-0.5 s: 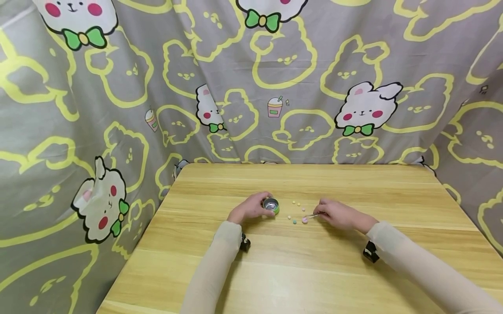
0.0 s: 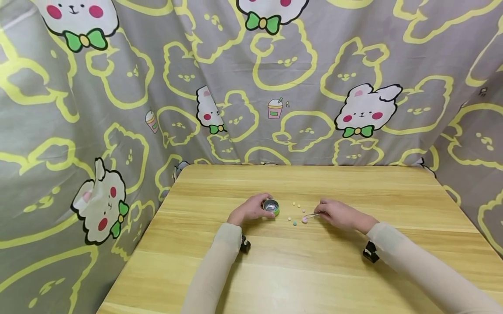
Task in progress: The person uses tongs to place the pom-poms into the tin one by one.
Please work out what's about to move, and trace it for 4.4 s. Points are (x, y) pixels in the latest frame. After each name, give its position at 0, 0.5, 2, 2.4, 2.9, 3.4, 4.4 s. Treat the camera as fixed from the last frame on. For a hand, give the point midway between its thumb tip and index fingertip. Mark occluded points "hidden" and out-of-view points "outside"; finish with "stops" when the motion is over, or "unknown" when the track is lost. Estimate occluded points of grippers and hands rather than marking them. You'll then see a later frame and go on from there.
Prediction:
metal tweezers: (314, 215) (313, 215) (303, 197) (294, 195) (285, 198) (282, 199) (280, 201)
large pink pom-pom: (304, 220) (304, 220) (293, 200) (284, 198) (276, 201) (273, 203) (271, 206)
right hand: (318, 217) (317, 218) (307, 198) (297, 196) (288, 199) (285, 201) (283, 203)

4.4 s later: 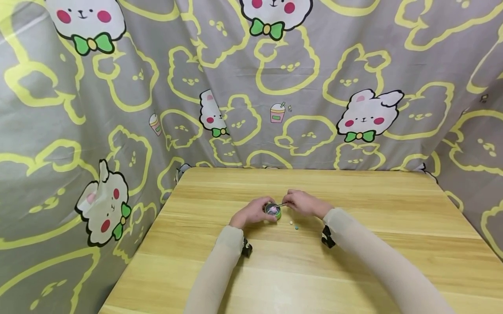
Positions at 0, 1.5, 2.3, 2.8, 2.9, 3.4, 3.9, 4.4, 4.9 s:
metal tweezers: (282, 204) (286, 206) (308, 206) (313, 211) stops
right hand: (285, 206) (290, 207) (313, 207) (318, 213) stops

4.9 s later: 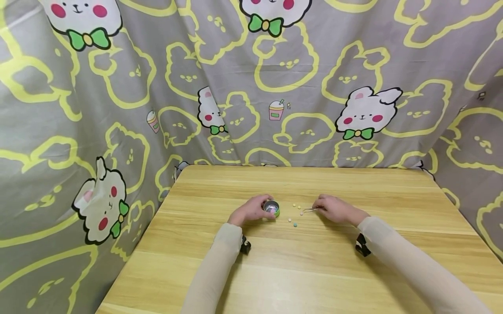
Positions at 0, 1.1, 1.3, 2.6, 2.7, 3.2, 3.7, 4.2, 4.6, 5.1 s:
metal tweezers: (310, 209) (308, 206) (307, 203) (286, 201) (285, 201) (284, 202) (282, 201) (281, 202) (291, 198) (306, 201)
small pale pink pom-pom: (301, 211) (299, 206) (298, 204) (276, 203) (276, 203) (275, 205) (273, 205) hidden hidden hidden
right hand: (316, 212) (313, 207) (311, 204) (290, 201) (289, 201) (288, 202) (286, 202) (284, 204) (295, 200) (310, 203)

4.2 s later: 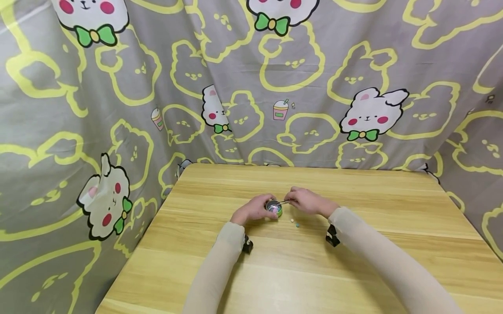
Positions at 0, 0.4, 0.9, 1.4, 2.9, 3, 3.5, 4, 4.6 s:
metal tweezers: (284, 202) (294, 199) (309, 201) (311, 203) (313, 202) (312, 202) (309, 200) (304, 196) (294, 193)
small yellow pom-pom: (302, 207) (302, 207) (302, 207) (302, 207) (304, 204) (303, 203) (300, 201) (295, 198) (284, 195)
right hand: (287, 204) (298, 200) (314, 203) (315, 205) (318, 204) (317, 204) (314, 201) (308, 198) (298, 195)

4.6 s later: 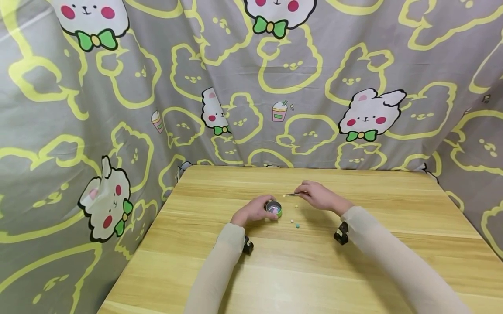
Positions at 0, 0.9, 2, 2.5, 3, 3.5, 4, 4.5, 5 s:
metal tweezers: (293, 194) (286, 197) (286, 201) (286, 203) (285, 203) (285, 203) (285, 203) (292, 198) (303, 199)
small yellow pom-pom: (284, 195) (277, 199) (277, 204) (277, 206) (277, 206) (276, 207) hidden hidden hidden
right hand: (297, 195) (288, 198) (289, 203) (289, 204) (289, 204) (288, 204) (288, 205) (296, 199) (306, 202)

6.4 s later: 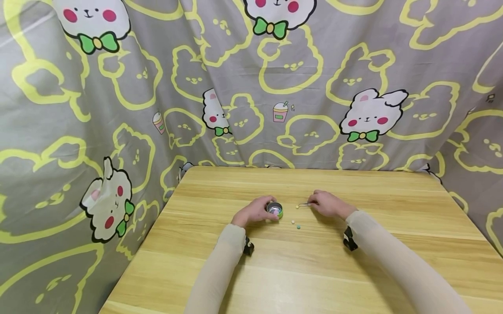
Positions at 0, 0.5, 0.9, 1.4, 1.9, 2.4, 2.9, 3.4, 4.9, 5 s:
metal tweezers: (307, 204) (306, 204) (307, 203) (309, 201) (307, 200) (304, 202) (299, 204) (295, 207) (286, 204) (286, 204)
small yellow pom-pom: (297, 207) (297, 206) (298, 205) (300, 203) (297, 202) (294, 204) (290, 206) (286, 208) (277, 209) (277, 209)
right hand: (311, 207) (309, 206) (311, 205) (313, 203) (311, 202) (308, 203) (303, 206) (300, 208) (290, 207) (290, 207)

